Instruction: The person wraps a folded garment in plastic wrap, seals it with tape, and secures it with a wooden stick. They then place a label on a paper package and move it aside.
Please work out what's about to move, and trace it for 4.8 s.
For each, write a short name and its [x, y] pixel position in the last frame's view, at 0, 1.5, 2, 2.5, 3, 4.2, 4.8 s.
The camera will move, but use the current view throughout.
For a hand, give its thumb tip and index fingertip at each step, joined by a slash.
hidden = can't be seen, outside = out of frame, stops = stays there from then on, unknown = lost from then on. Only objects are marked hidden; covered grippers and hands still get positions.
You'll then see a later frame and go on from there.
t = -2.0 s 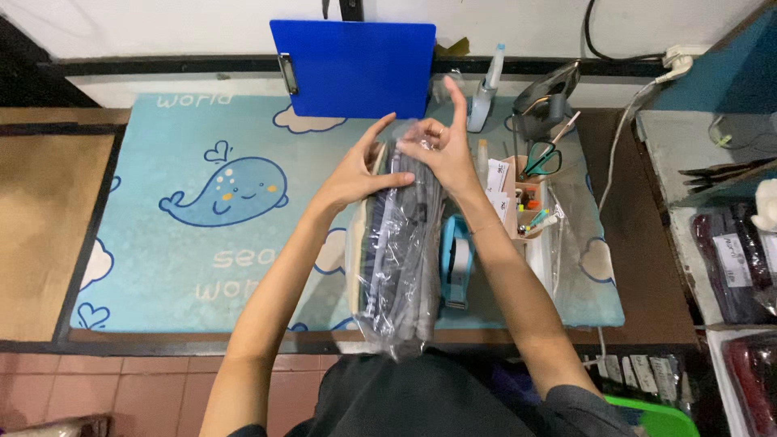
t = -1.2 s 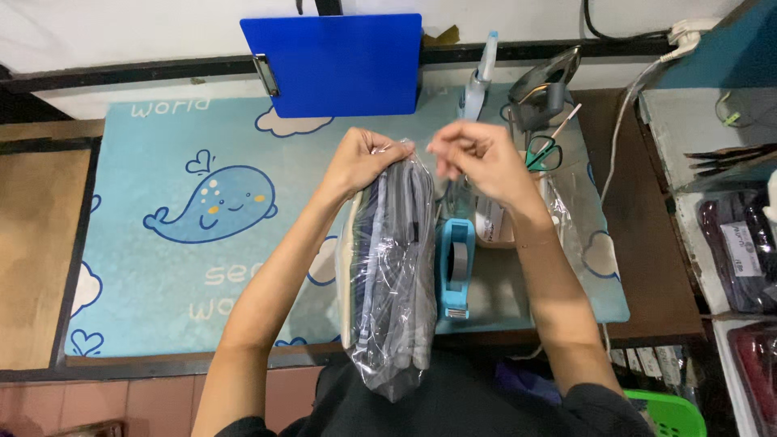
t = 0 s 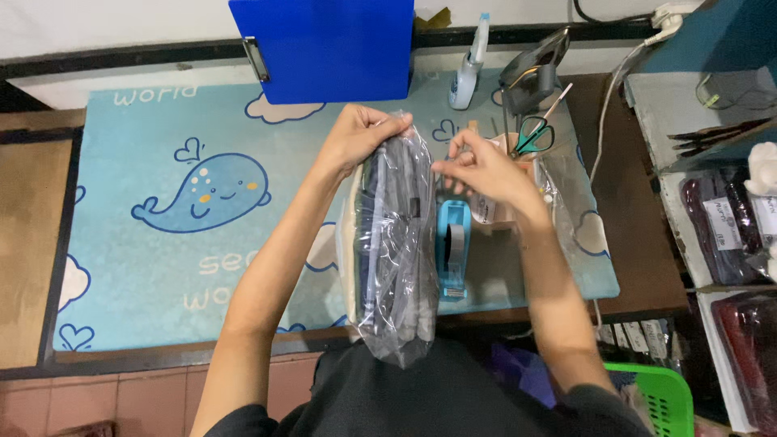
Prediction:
folded garments in clear plastic wrap: [393, 237] [365, 181] [369, 175] [381, 186] [418, 186] [399, 197] [406, 192]
thin wooden stick: hidden [426, 216] [431, 211] [438, 202] hidden [436, 268] [427, 272]
left hand: [414, 122]/[410, 133] [310, 230]/[324, 214] [310, 219]/[330, 207] [333, 213]/[350, 205] [362, 210]/[372, 197] [425, 294]/[429, 319] [442, 285]/[448, 306]
right hand: [431, 173]/[447, 163] [402, 232]/[412, 218] [414, 246]/[418, 250] [437, 254]/[431, 235] [474, 253]/[476, 236] [425, 316]/[422, 340] [411, 310]/[415, 326]

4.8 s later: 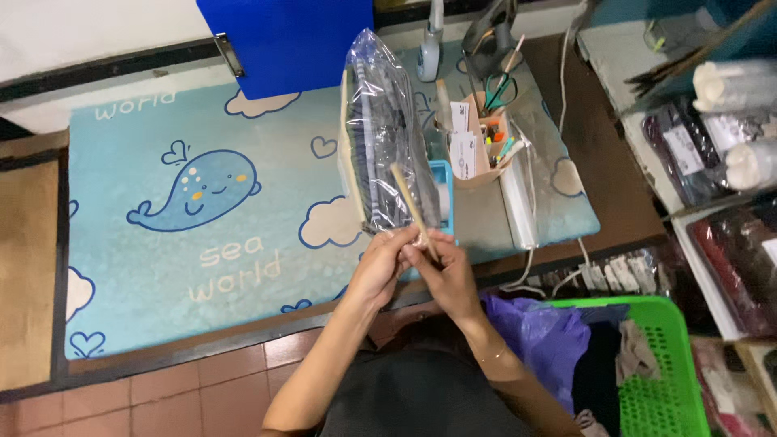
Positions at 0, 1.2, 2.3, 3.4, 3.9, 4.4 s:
folded garments in clear plastic wrap: [385, 140] [395, 151] [388, 156] [389, 151] [390, 152] [394, 145]
thin wooden stick: [414, 212] [454, 237] [410, 268] [407, 254] [410, 241] [431, 231]
left hand: [428, 217]/[437, 236] [413, 263]/[420, 277] [422, 271]/[416, 270] [413, 255]/[409, 247] [360, 241]/[360, 235] [362, 234]/[363, 236]
right hand: [405, 248]/[411, 264] [422, 273]/[417, 289] [436, 259]/[442, 276] [424, 254]/[429, 253] [446, 236]/[453, 236] [453, 228]/[453, 225]

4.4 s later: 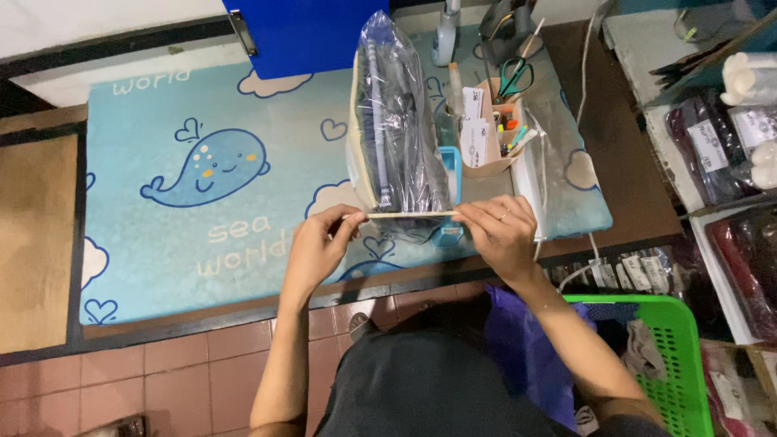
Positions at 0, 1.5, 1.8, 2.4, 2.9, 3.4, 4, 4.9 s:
thin wooden stick: [431, 214] [442, 207] [441, 208] [443, 206] [440, 210] [442, 206] [446, 207] [449, 205]
left hand: [361, 214]/[363, 216] [364, 203]/[365, 209] [366, 203]/[365, 209] [367, 204]/[366, 209] [368, 205]/[367, 211] [369, 200]/[367, 207] stops
right hand: [454, 212]/[454, 208] [448, 239]/[451, 244] [453, 241]/[464, 247] [418, 212]/[425, 199] [392, 212]/[391, 193] [396, 210]/[444, 171] [470, 224]/[483, 215] [453, 241]/[459, 244]

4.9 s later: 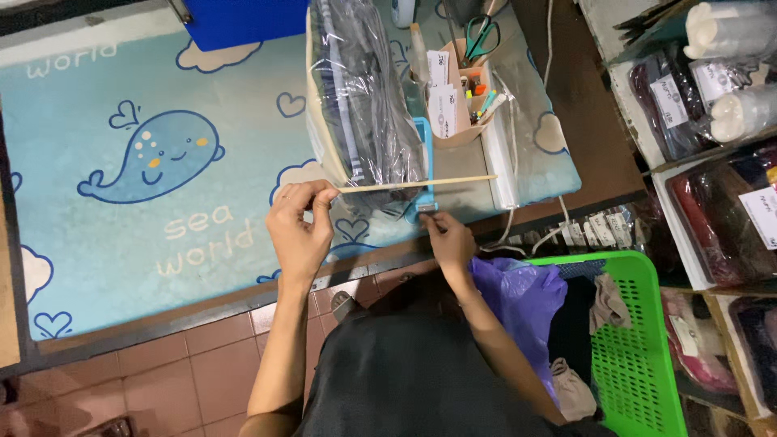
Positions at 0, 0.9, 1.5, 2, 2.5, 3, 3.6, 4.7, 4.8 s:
folded garments in clear plastic wrap: [361, 95] [354, 83] [353, 85] [353, 89] [353, 89] [351, 103] [335, 86] [305, 87] [317, 85]
thin wooden stick: [416, 183] [412, 182] [411, 187] [407, 189] [431, 184] [495, 80] outside [331, 18] [359, 25]
left hand: [334, 183]/[335, 195] [332, 184]/[332, 192] [333, 186]/[332, 195] [331, 188]/[326, 189] [400, 189]/[397, 186] [417, 199]/[320, 188] [362, 178]/[294, 160] [273, 109]/[253, 100] [281, 99]/[268, 90]
right hand: [425, 217]/[431, 219] [411, 191]/[424, 169] [389, 188]/[395, 156] [411, 192]/[442, 163] [443, 184]/[448, 179] [502, 122]/[492, 128] outside [382, 64]/[374, 68] [387, 76]/[379, 80]

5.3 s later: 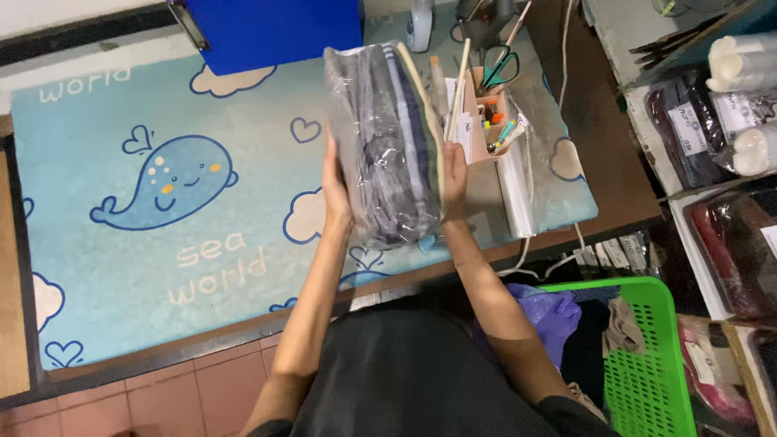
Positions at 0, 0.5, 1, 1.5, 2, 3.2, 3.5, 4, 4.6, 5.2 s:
thin wooden stick: [458, 103] [414, 221] [456, 214] [430, 202] [434, 214] [479, 258] [457, 250] [464, 198] [438, 269] [412, 233]
left hand: [332, 139]/[334, 118] [384, 254]/[395, 213] [387, 229]/[413, 251] [419, 246]/[426, 257] [425, 222]/[438, 245] [427, 216]/[448, 228] [425, 248]/[432, 253] [414, 261]/[426, 272] [420, 260]/[418, 251] [420, 264]/[418, 260]
right hand: [452, 149]/[436, 156] [410, 231]/[416, 216] [423, 232]/[423, 235] [428, 233]/[430, 264] [410, 245]/[423, 269] [425, 260]/[417, 280] [419, 262]/[416, 277] [420, 253]/[416, 266] [435, 285]/[434, 268] [443, 229]/[441, 229]

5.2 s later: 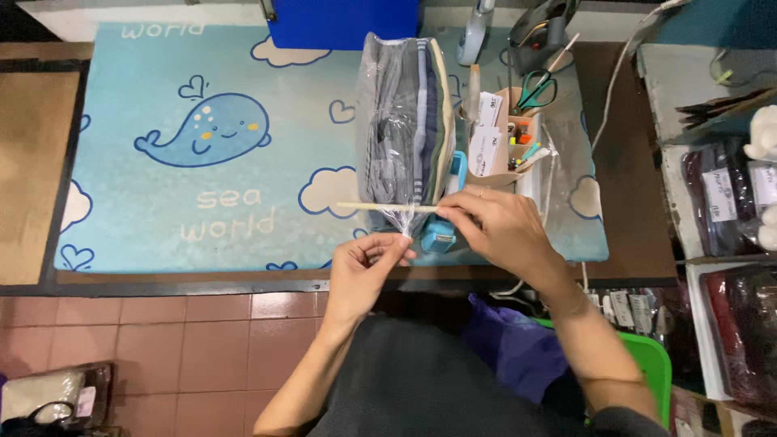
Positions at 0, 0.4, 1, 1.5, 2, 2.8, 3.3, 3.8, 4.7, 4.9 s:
thin wooden stick: [410, 209] [400, 231] [406, 230] [405, 221] [405, 206] [387, 221] [402, 225] [410, 217] [424, 207] [419, 206]
left hand: [410, 241]/[410, 239] [406, 237]/[405, 234] [412, 235]/[406, 230] [409, 222]/[405, 218] [340, 202]/[335, 194] [404, 233]/[398, 228] [405, 230]/[396, 230] [410, 216]/[410, 216] [406, 203]/[406, 207] [405, 201]/[404, 206]
right hand: [440, 212]/[438, 212] [427, 230]/[421, 246] [436, 237]/[416, 226] [422, 221]/[444, 225] [423, 207]/[444, 209] [423, 222]/[418, 229] [427, 233]/[416, 230] [435, 224]/[421, 217] [431, 204]/[429, 209] [432, 204]/[438, 204]

